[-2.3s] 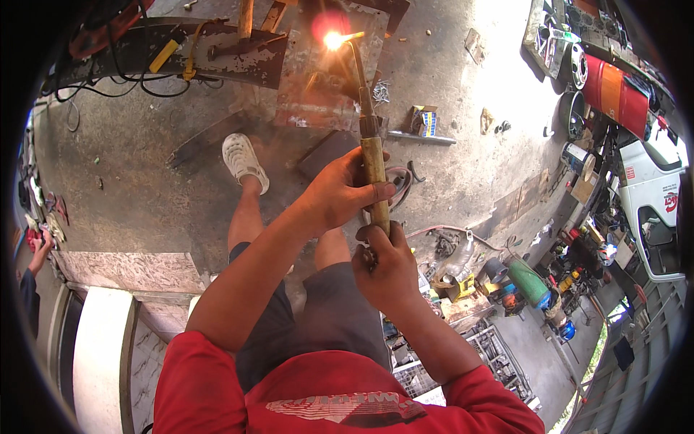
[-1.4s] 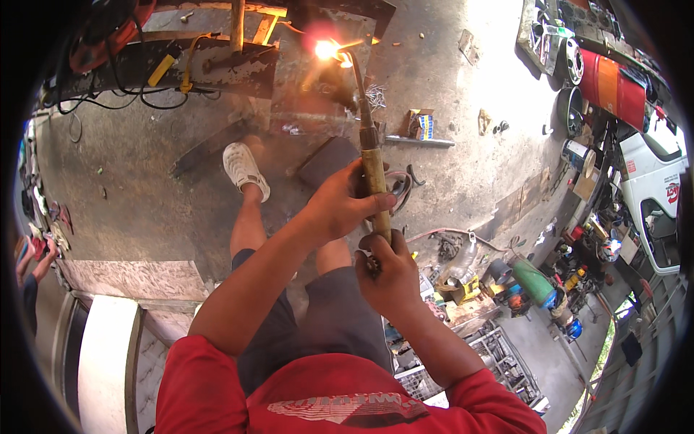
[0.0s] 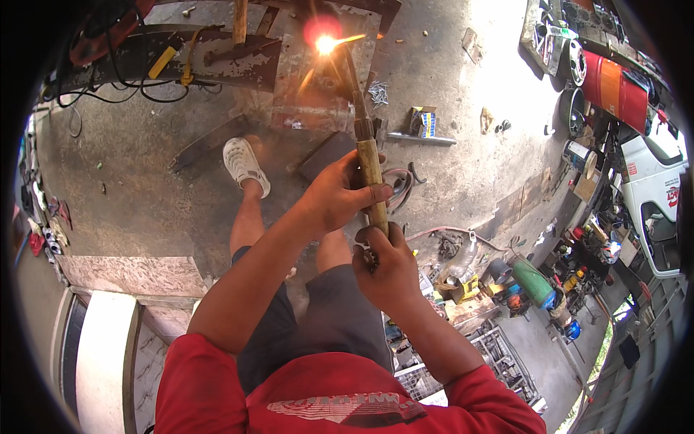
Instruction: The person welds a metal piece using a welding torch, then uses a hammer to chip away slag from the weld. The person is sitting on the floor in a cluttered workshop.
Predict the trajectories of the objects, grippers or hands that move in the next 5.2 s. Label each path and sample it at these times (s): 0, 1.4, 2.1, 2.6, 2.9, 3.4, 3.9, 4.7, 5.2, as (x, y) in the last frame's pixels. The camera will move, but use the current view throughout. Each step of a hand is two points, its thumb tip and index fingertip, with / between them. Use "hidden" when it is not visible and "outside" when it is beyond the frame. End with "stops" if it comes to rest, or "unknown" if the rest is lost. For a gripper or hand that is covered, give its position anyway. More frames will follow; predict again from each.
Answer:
brass gas welding torch with hose: (368, 154) (463, 190) (444, 148) (424, 137) (411, 125) (412, 119) (402, 118) stops
left hand: (392, 192)/(384, 163) (260, 294)/(243, 257) (294, 277)/(276, 247) (291, 279)/(272, 250) (283, 281)/(263, 253) (266, 283)/(252, 251) (251, 270)/(239, 237) (264, 274)/(253, 239) (168, 266)/(155, 256)
right hand: (360, 255)/(363, 235) (417, 227)/(421, 222) (428, 179)/(421, 178) (411, 163)/(410, 155) (388, 139)/(400, 136) (399, 140)/(408, 143) (351, 167)/(349, 166) (345, 237)/(342, 239) (369, 268)/(360, 272)

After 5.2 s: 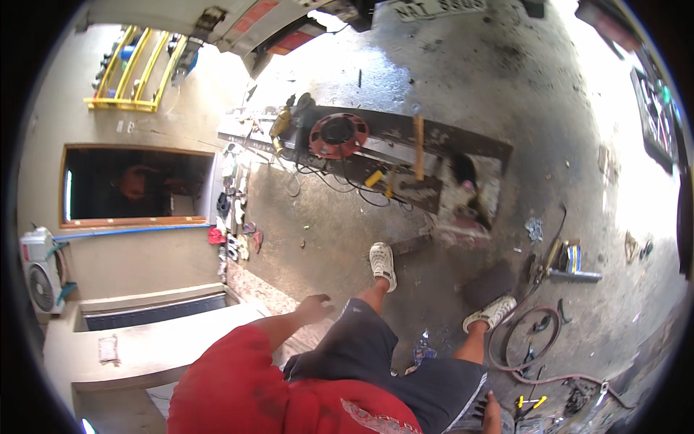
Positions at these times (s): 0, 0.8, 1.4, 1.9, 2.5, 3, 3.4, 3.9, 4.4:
rusty locking pliers: (255, 126) (255, 126) (255, 126) (246, 120) (255, 149) (357, 273) (387, 264) (391, 273) (401, 269)
left hand: (334, 305)/(328, 296) (269, 285)/(268, 280) (254, 161)/(245, 159) (259, 127)/(256, 129) (248, 166)/(255, 162) (331, 266)/(352, 255) (381, 275)/(389, 275) (387, 276)/(391, 283) (406, 267)/(403, 266)
right hand: (488, 389)/(480, 393) (386, 342)/(406, 342) (352, 343)/(375, 354) (308, 270)/(332, 286) (278, 213)/(286, 215) (335, 284)/(348, 269) (341, 264)/(394, 278) (366, 275)/(388, 280) (389, 276)/(391, 265)

